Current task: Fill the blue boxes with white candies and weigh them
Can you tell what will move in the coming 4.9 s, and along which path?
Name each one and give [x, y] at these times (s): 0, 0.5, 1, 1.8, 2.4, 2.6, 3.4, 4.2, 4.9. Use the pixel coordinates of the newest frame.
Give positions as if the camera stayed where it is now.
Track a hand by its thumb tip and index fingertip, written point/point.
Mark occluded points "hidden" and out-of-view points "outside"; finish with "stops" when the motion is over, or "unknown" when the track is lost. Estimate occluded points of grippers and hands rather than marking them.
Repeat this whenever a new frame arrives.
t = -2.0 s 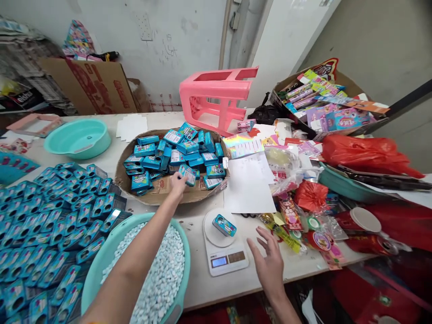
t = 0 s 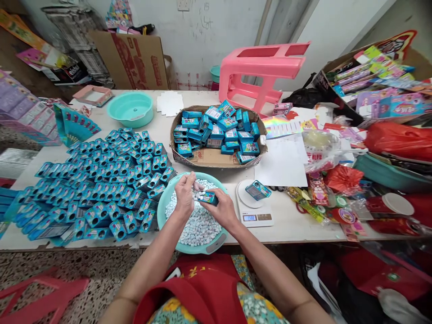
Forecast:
blue candy box: [207, 198] [208, 198] [209, 193] [218, 192] [207, 199] [207, 197] [207, 195] [225, 204] [254, 209]
left hand: [194, 173]/[195, 182] [197, 171]/[197, 180] [195, 171]/[198, 176] [206, 197]/[205, 195] [194, 177]/[194, 180] [194, 174]/[193, 177] [195, 170]/[198, 184] unknown
right hand: [201, 203]/[204, 192] [201, 202]/[204, 192] [203, 199]/[205, 189] [215, 197]/[219, 187] [204, 204]/[206, 194] [202, 203]/[204, 192] [201, 200]/[204, 191] [221, 214]/[224, 200] [251, 216]/[254, 209]

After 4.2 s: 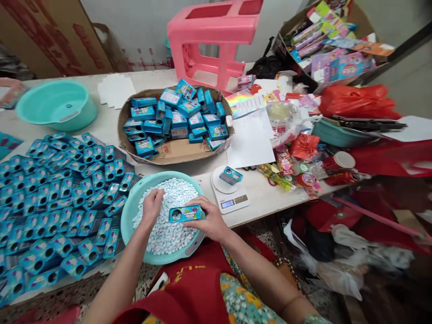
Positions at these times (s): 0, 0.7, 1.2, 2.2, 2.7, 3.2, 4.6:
blue candy box: [186, 214] [224, 203] [237, 202] [182, 202] [188, 203] [195, 222] [221, 195]
right hand: [183, 226]/[186, 208] [224, 209]/[227, 201] [236, 205]/[239, 198] [181, 211]/[186, 198] [186, 213]/[191, 200] [197, 235]/[198, 217] [222, 202]/[225, 191]

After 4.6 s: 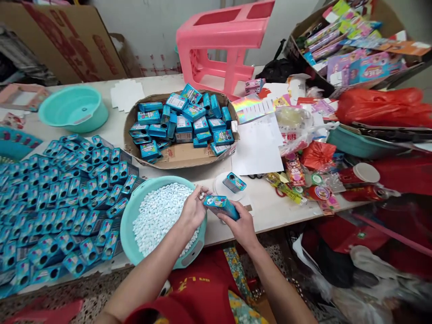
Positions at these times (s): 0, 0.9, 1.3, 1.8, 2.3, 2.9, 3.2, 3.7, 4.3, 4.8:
blue candy box: [221, 206] [276, 220] [278, 222] [270, 218] [280, 218] [283, 215] [283, 216] [284, 216] [278, 216] [282, 216]
left hand: [202, 185]/[207, 190] [237, 177]/[244, 177] [190, 195]/[187, 195] [159, 197]/[161, 201] [229, 155]/[227, 166] [241, 153]/[237, 163] [241, 151]/[237, 163] [219, 162]/[217, 164] [231, 177]/[236, 179] [236, 172]/[240, 172]
right hand: [221, 214]/[225, 202] [273, 227]/[278, 219] [275, 227]/[280, 220] [269, 223]/[272, 217] [278, 222]/[281, 217] stops

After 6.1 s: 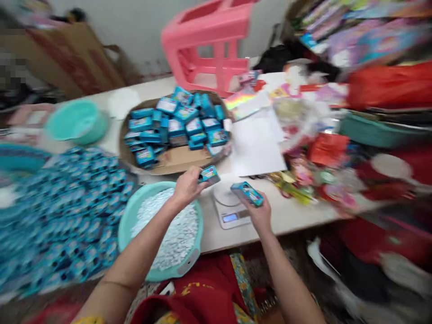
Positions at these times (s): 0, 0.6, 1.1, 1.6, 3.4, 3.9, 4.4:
blue candy box: [209, 176] [74, 201] [99, 148] [111, 156] hidden hidden hidden
blue candy box: [247, 193] [229, 189] [229, 189] [229, 189] hidden hidden hidden
left hand: [210, 183]/[206, 175] [53, 209]/[39, 210] [103, 148]/[89, 141] [115, 155]/[117, 153] unknown
right hand: [245, 199]/[253, 193] [240, 210]/[255, 203] [262, 244]/[269, 238] [252, 252]/[258, 247] [121, 157]/[128, 150] [122, 140]/[132, 143] unknown

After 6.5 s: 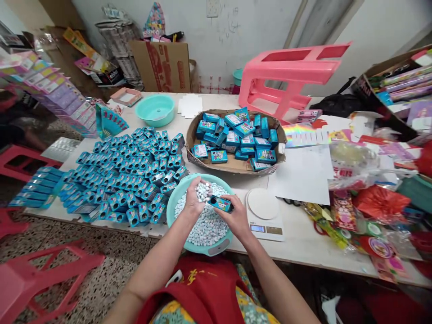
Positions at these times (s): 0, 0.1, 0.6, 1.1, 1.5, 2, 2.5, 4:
blue candy box: [220, 203] [216, 205] [213, 203] [210, 202] [210, 200] [210, 198] [230, 200] [211, 202]
left hand: [200, 177]/[202, 184] [200, 178]/[202, 183] [200, 179]/[200, 187] [198, 177]/[198, 185] [198, 173]/[201, 179] [198, 169]/[201, 174] [211, 181]/[211, 181] [199, 176]/[199, 184]
right hand: [217, 207]/[221, 198] [212, 207]/[216, 198] [206, 208]/[209, 199] [204, 206]/[208, 196] [204, 203]/[208, 193] [207, 201]/[211, 192] [226, 203]/[232, 193] [207, 206]/[210, 197]

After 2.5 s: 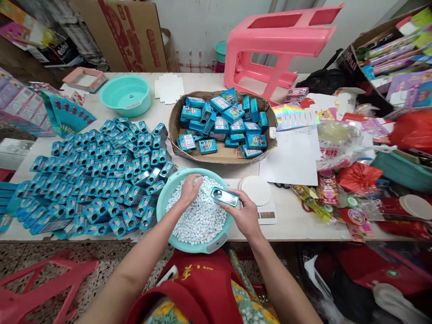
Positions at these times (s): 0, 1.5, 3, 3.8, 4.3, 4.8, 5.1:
blue candy box: [225, 197] [205, 200] [203, 200] [262, 188] stops
blue candy box: [186, 142] [186, 142] [186, 142] [191, 138] [227, 188] [229, 200] [216, 204]
left hand: [202, 179]/[203, 178] [188, 178]/[189, 188] [191, 177]/[190, 183] [197, 146]/[191, 131] [199, 188]/[196, 181] [201, 188]/[197, 192] [190, 182]/[191, 186]
right hand: [222, 204]/[227, 192] [201, 210]/[204, 199] [203, 207]/[204, 195] [266, 190]/[282, 184] [220, 194]/[226, 182] [223, 205]/[229, 195] [211, 209]/[214, 199]

